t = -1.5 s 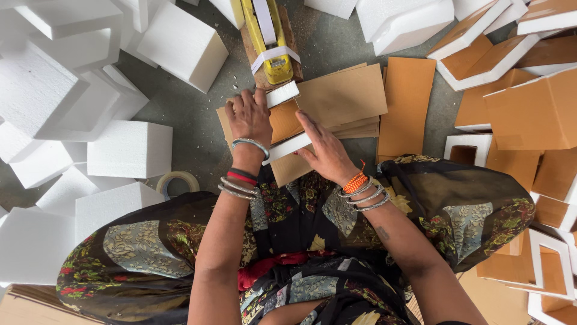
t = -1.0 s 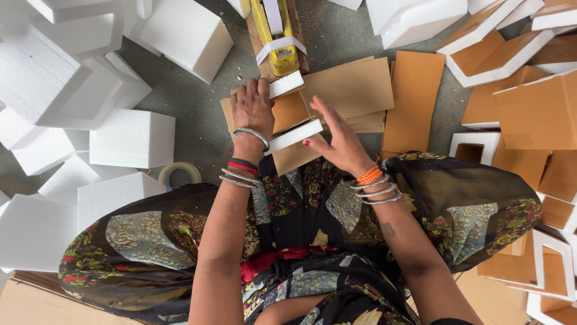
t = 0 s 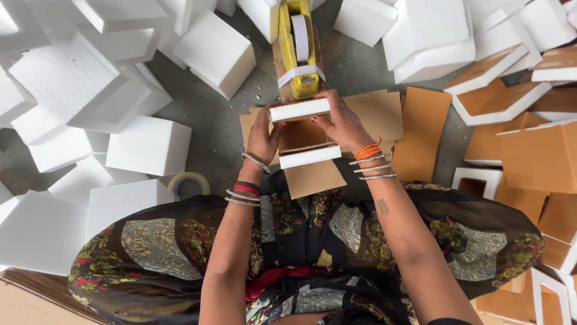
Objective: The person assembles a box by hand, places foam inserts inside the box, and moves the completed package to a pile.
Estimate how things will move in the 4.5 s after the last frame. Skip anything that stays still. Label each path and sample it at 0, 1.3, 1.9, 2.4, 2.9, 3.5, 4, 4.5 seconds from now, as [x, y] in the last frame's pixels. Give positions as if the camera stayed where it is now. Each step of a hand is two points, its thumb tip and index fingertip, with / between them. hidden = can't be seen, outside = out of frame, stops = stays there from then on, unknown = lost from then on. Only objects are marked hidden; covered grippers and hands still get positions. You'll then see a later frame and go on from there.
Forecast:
U-shaped foam insert wrapped in brown cardboard: [304, 137] [305, 133] [305, 133] [307, 136] [306, 138] [309, 142] [306, 152] [312, 139]
left hand: [284, 123]/[276, 104] [301, 118]/[294, 99] [298, 119]/[294, 99] [293, 121]/[295, 99] [293, 126]/[296, 104] [297, 128]/[299, 109] [294, 142]/[301, 123] [308, 119]/[304, 95]
right hand: [313, 119]/[321, 98] [319, 98]/[317, 99] [317, 126]/[313, 124] [317, 122]/[329, 117] [310, 99]/[316, 71] [311, 103]/[317, 73] [315, 102]/[332, 79] [320, 126]/[318, 106]

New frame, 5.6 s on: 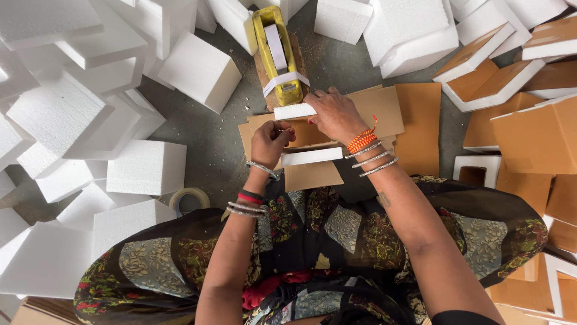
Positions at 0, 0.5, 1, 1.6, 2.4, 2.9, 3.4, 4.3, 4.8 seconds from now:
U-shaped foam insert wrapped in brown cardboard: [307, 135] [307, 137] [307, 138] [309, 137] [306, 152] [305, 153] [311, 141] [290, 138] [292, 139]
left hand: [289, 131]/[287, 129] [280, 128]/[272, 135] [288, 89]/[288, 105] [287, 96]/[282, 104] [287, 118]/[280, 101] [273, 109]/[277, 117] [284, 153]/[264, 145] [285, 122]/[292, 97] [282, 125]/[293, 100]
right hand: [313, 121]/[311, 102] [314, 124]/[311, 105] [317, 126]/[314, 108] [317, 123]/[313, 106] [322, 141]/[310, 123] [328, 150]/[314, 132] [334, 145]/[342, 122] [301, 191]/[312, 157] [308, 121]/[308, 95]

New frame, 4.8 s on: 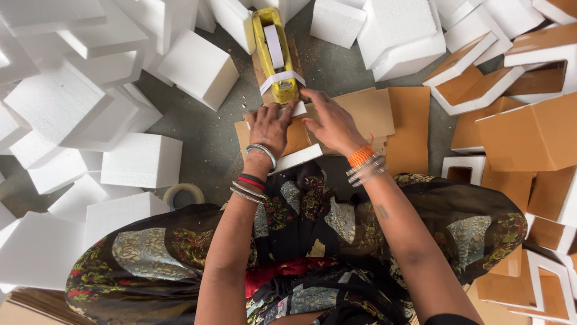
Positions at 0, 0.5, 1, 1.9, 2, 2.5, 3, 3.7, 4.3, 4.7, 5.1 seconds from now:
U-shaped foam insert wrapped in brown cardboard: [290, 137] [287, 135] [287, 133] [289, 138] [288, 137] [289, 138] [286, 144] [297, 135] [300, 132] [307, 125] [308, 128]
left hand: [281, 123]/[292, 99] [279, 123]/[277, 102] [279, 119]/[277, 98] [278, 124]/[279, 103] [278, 125]/[278, 105] [279, 127]/[279, 104] [277, 136]/[283, 118] [294, 122]/[287, 100] [287, 73]/[278, 81] [281, 81]/[280, 81] [289, 124]/[287, 123]
right hand: [307, 118]/[308, 93] [306, 86]/[298, 75] [302, 124]/[302, 124] [301, 99]/[300, 76] [296, 101]/[298, 73] [288, 92]/[293, 69] [302, 110]/[310, 83] [311, 119]/[302, 100] [318, 118]/[314, 99] [329, 113]/[323, 93] [322, 113]/[318, 95]

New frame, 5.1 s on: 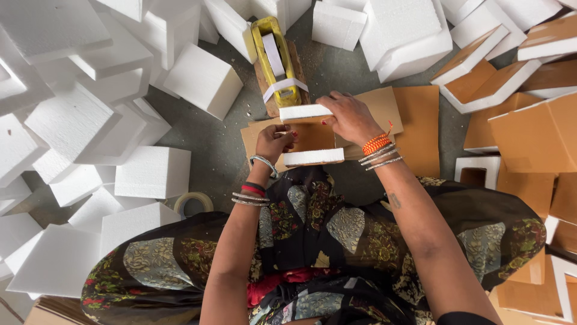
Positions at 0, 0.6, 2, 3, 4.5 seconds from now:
U-shaped foam insert wrapped in brown cardboard: [310, 136] [311, 139] [309, 150] [302, 187] [301, 138]
left hand: [293, 132]/[290, 131] [277, 125]/[276, 125] [288, 117]/[287, 118] [280, 163]/[274, 149] [281, 135]/[273, 107]
right hand: [324, 121]/[320, 103] [325, 124]/[319, 105] [327, 137]/[319, 119] [322, 181]/[306, 166] [311, 184]/[321, 171]

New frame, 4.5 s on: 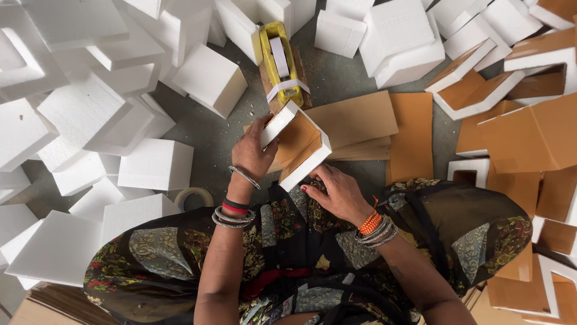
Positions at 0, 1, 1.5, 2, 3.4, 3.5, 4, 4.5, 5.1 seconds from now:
U-shaped foam insert wrapped in brown cardboard: [296, 144] [299, 131] [297, 139] [296, 136] [306, 137] [303, 138] [298, 140] [297, 136] [320, 175]
left hand: [276, 141]/[269, 115] [285, 157]/[263, 126] [292, 134]/[279, 112] [292, 129]/[281, 114] [285, 133]/[284, 113] [284, 132]/[284, 112] [282, 132]/[285, 114] [284, 133]/[284, 113] [305, 173]/[317, 156]
right hand: [304, 189]/[314, 176] [315, 137]/[336, 104] [317, 126]/[326, 109] [290, 84]/[293, 89] [296, 139]/[305, 136] [298, 151]/[302, 144] [297, 100]/[304, 73] [290, 102]/[297, 75] [338, 138]/[348, 117]

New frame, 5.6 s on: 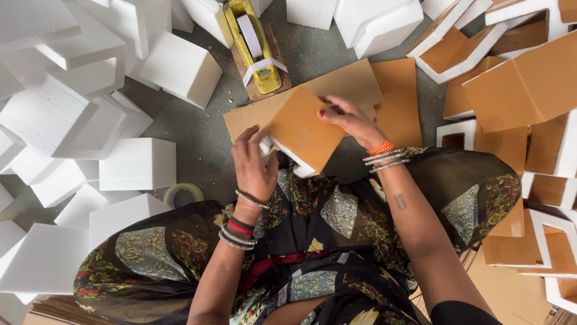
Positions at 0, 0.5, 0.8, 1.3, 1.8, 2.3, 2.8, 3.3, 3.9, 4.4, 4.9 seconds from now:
U-shaped foam insert wrapped in brown cardboard: [302, 131] [298, 141] [305, 146] [448, 86] outside outside hidden hidden hidden hidden hidden
white U-shaped foam insert: [371, 11] [371, 11] [371, 11] [371, 11] [371, 11] [371, 11] [371, 11] [371, 11] [371, 11] outside outside
left hand: [271, 154]/[265, 133] [291, 145]/[282, 131] [279, 136]/[278, 127] [258, 128]/[279, 134] [279, 128]/[291, 133] [299, 138]/[302, 135] [304, 229]/[312, 215] [321, 241]/[309, 227] [281, 130]/[274, 115] [270, 138]/[242, 111] [277, 140]/[250, 109]
right hand: [319, 116]/[316, 104] [307, 145]/[315, 125] [312, 153]/[321, 128] [444, 98]/[450, 65] outside [548, 82]/[552, 62] [396, 57]/[400, 33] [322, 97]/[323, 80] [342, 67]/[350, 53] outside outside

